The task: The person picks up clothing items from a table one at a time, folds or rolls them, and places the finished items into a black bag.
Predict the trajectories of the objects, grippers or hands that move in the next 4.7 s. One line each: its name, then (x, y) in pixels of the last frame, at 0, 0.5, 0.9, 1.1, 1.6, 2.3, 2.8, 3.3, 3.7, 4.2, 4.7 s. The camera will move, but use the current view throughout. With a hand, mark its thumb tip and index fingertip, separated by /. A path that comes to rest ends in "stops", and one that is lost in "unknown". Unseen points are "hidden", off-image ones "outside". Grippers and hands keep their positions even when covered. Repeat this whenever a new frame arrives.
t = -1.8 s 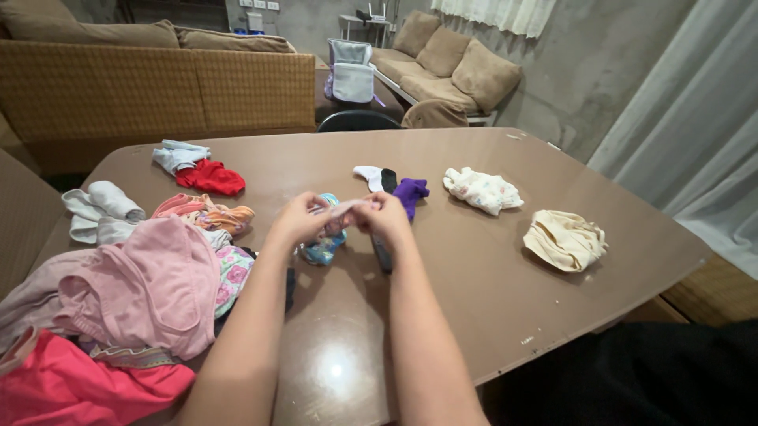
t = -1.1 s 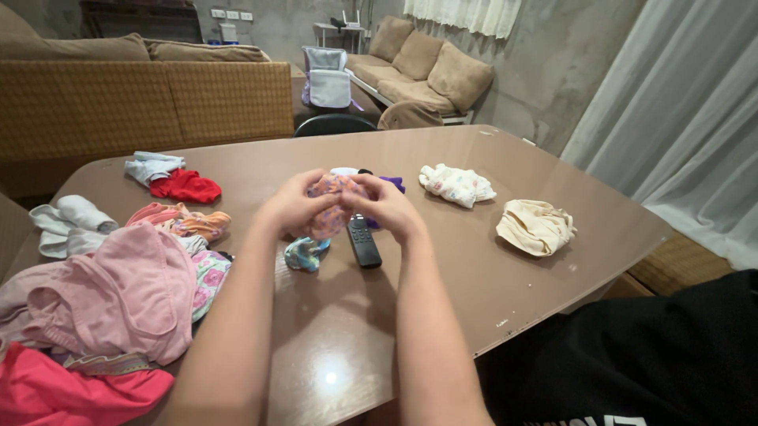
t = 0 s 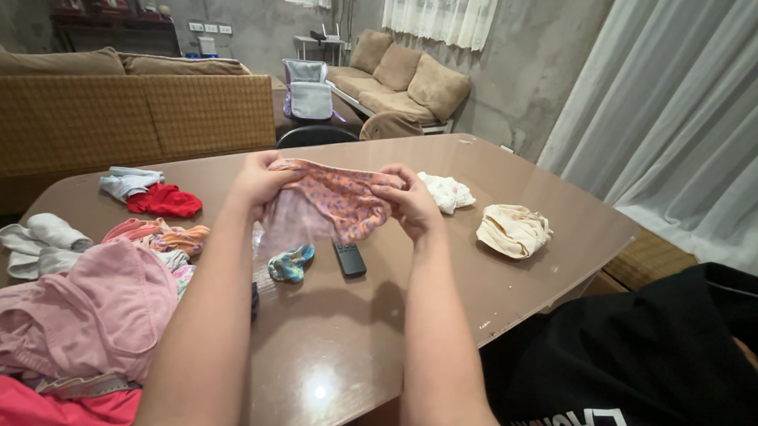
pink and orange patterned underwear: (332, 204) (338, 212) (326, 218) (330, 222) (319, 216) (333, 265) (341, 231) (340, 245) (343, 251) (361, 199) (387, 204)
left hand: (306, 172)/(298, 171) (281, 164)/(288, 166) (261, 181)/(254, 172) (269, 190)/(260, 195) (245, 180)/(252, 177) (324, 206)/(323, 194) (292, 193)/(304, 184) (316, 189)/(323, 187) (349, 211)/(353, 193) (368, 232)/(371, 204) (356, 265)/(364, 234)
right hand: (378, 190)/(384, 174) (393, 193)/(391, 186) (410, 194)/(415, 182) (417, 194)/(421, 187) (457, 177)/(457, 173) (344, 224)/(343, 212) (368, 200)/(365, 190) (356, 204)/(351, 186) (350, 198)/(356, 183) (369, 171)/(381, 157) (406, 157)/(420, 147)

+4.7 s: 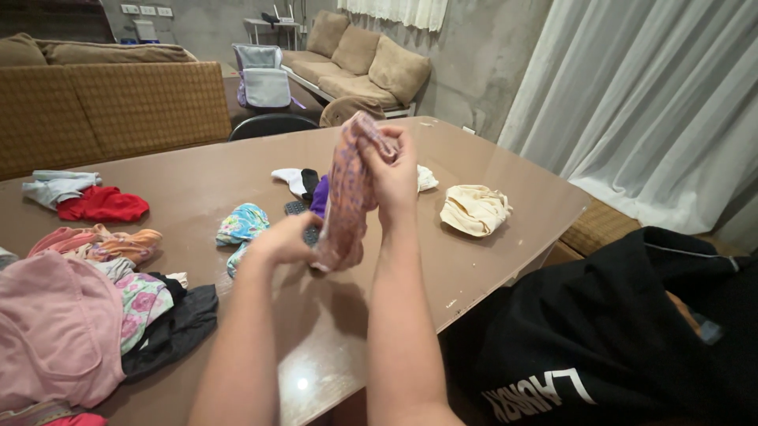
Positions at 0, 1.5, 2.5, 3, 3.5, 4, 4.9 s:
pink and orange patterned underwear: (348, 192) (274, 196) (282, 185) (290, 173) (306, 167) (293, 183) (284, 168)
left hand: (321, 255)/(328, 223) (240, 186)/(259, 181) (262, 175)/(280, 167) (270, 162)/(285, 154) (292, 160)/(307, 149) (288, 171)/(297, 174) (280, 163)/(283, 160)
right hand: (363, 142)/(377, 131) (337, 191)/(328, 180) (315, 193)/(309, 191) (330, 166)/(317, 183) (341, 159)/(343, 154) (312, 169)/(314, 170) (299, 170)/(309, 162)

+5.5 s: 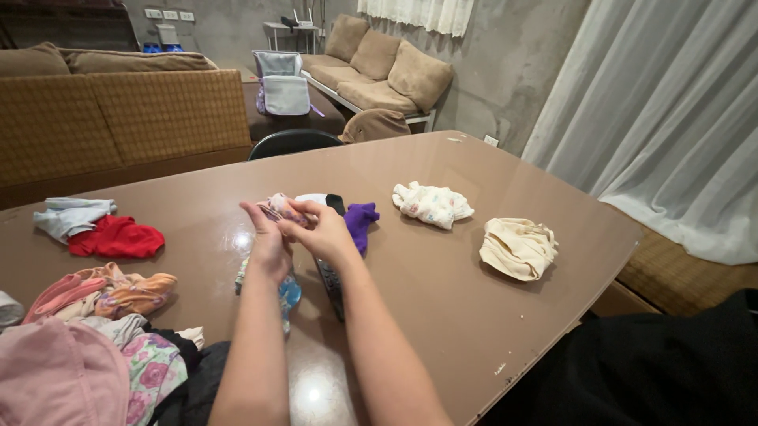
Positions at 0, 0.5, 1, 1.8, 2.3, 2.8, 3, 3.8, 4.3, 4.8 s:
pink and orange patterned underwear: (280, 208) (291, 200) (267, 220) (277, 220) (271, 219) hidden hidden hidden hidden hidden
blue floral underwear: (288, 293) (288, 293) (229, 268) (232, 271) (238, 269) (229, 269) (218, 277) (309, 273) (274, 288) hidden
left hand: (243, 203)/(294, 206) (289, 264)/(265, 238) (251, 246)/(227, 237) (259, 245)/(249, 231) (258, 245)/(246, 231) (266, 235)/(250, 220) (275, 228)/(253, 209) (276, 218)/(263, 207) (256, 206)/(254, 195) (239, 192)/(226, 180)
right hand: (286, 225)/(292, 204) (299, 205)/(303, 196) (267, 236)/(271, 205) (279, 230)/(281, 224) (267, 238)/(281, 213) (274, 218)/(275, 221) (285, 224)/(285, 218) (336, 205)/(338, 197) (318, 199)/(316, 196) (315, 220)/(299, 200)

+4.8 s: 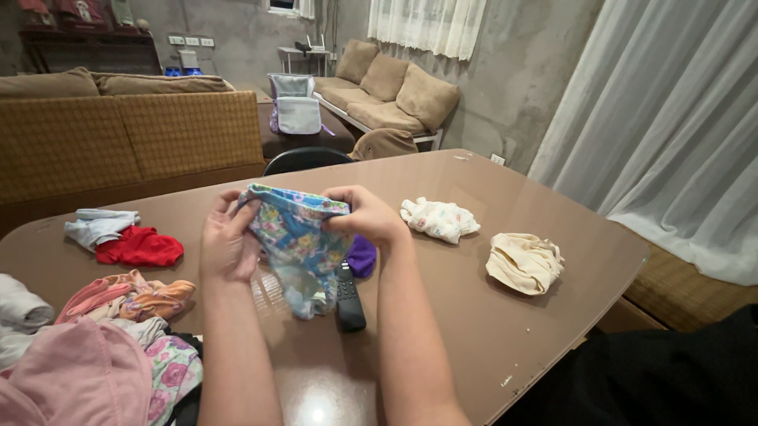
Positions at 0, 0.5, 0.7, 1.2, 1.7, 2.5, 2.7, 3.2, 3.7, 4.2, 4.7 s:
blue floral underwear: (301, 243) (297, 257) (299, 259) (287, 268) (266, 265) (282, 239) (281, 239) (281, 239) (279, 241) (273, 242) (273, 248)
left hand: (254, 203)/(242, 192) (272, 194)/(290, 200) (302, 210)/(303, 199) (277, 218)/(275, 209) (251, 227)/(252, 230) (246, 227)/(260, 223) (249, 227)/(264, 224) (254, 227)/(268, 225) (261, 229)/(275, 227) (260, 230)/(272, 229) (263, 235)/(273, 234)
right hand: (326, 230)/(311, 211) (306, 203)/(291, 199) (301, 204)/(293, 195) (289, 217)/(293, 204) (275, 265)/(268, 257) (331, 228)/(329, 215) (333, 236)/(326, 221) (322, 221)/(316, 227) (316, 237)/(329, 226) (306, 239)/(299, 231) (299, 246)/(295, 227)

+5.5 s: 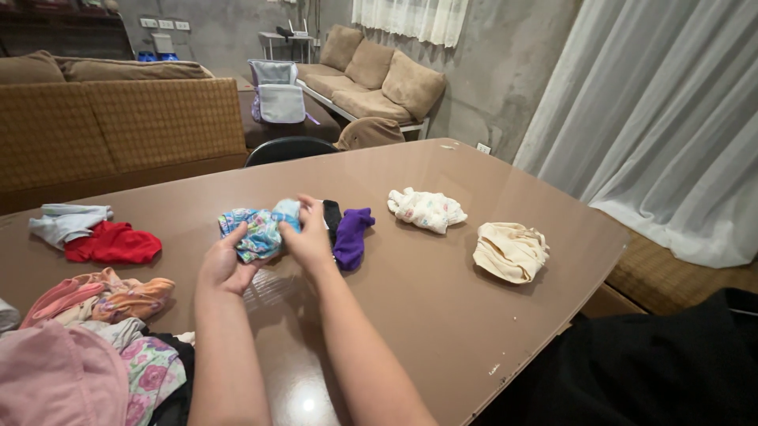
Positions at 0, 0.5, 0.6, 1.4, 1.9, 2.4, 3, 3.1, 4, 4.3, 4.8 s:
blue floral underwear: (259, 231) (260, 228) (256, 231) (251, 249) (243, 250) (249, 250) (238, 255) (236, 256) (249, 258) (252, 261) (245, 264)
left hand: (243, 223)/(258, 217) (246, 219)/(258, 211) (251, 218)/(259, 212) (264, 268)/(248, 230) (243, 246)/(219, 240) (246, 255)/(239, 256) (232, 258)/(227, 257) (233, 258)/(227, 257) (260, 258)/(259, 248) (251, 250)/(247, 237) (241, 251)/(242, 238)
right hand: (286, 223)/(294, 203) (280, 222)/(282, 208) (278, 230)/(274, 215) (271, 259)/(256, 223) (260, 255)/(269, 252) (267, 259)/(278, 242) (259, 263)/(263, 243) (257, 269)/(261, 251) (268, 256)/(274, 244) (272, 263)/(272, 256) (258, 259)/(257, 238)

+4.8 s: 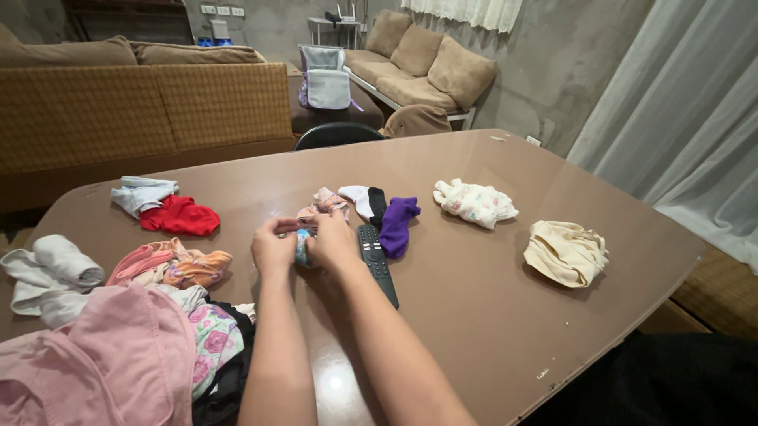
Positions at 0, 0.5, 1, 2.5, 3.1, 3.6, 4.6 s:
blue floral underwear: (303, 247) (299, 249) (288, 247) (299, 261) stops
red garment: (180, 217) (180, 217) (180, 217) (186, 206) (265, 215) (267, 219) (299, 203)
left hand: (291, 233)/(293, 221) (294, 233)/(290, 223) (282, 231)/(278, 224) (226, 223)/(204, 216) (252, 202)/(258, 199) (230, 186)/(267, 177) (268, 200)/(262, 185)
right hand: (308, 242)/(307, 222) (301, 246)/(302, 228) (289, 239)/(291, 221) (242, 203)/(231, 195) (313, 142)/(297, 129) (290, 234)/(295, 229) (344, 182)/(330, 167)

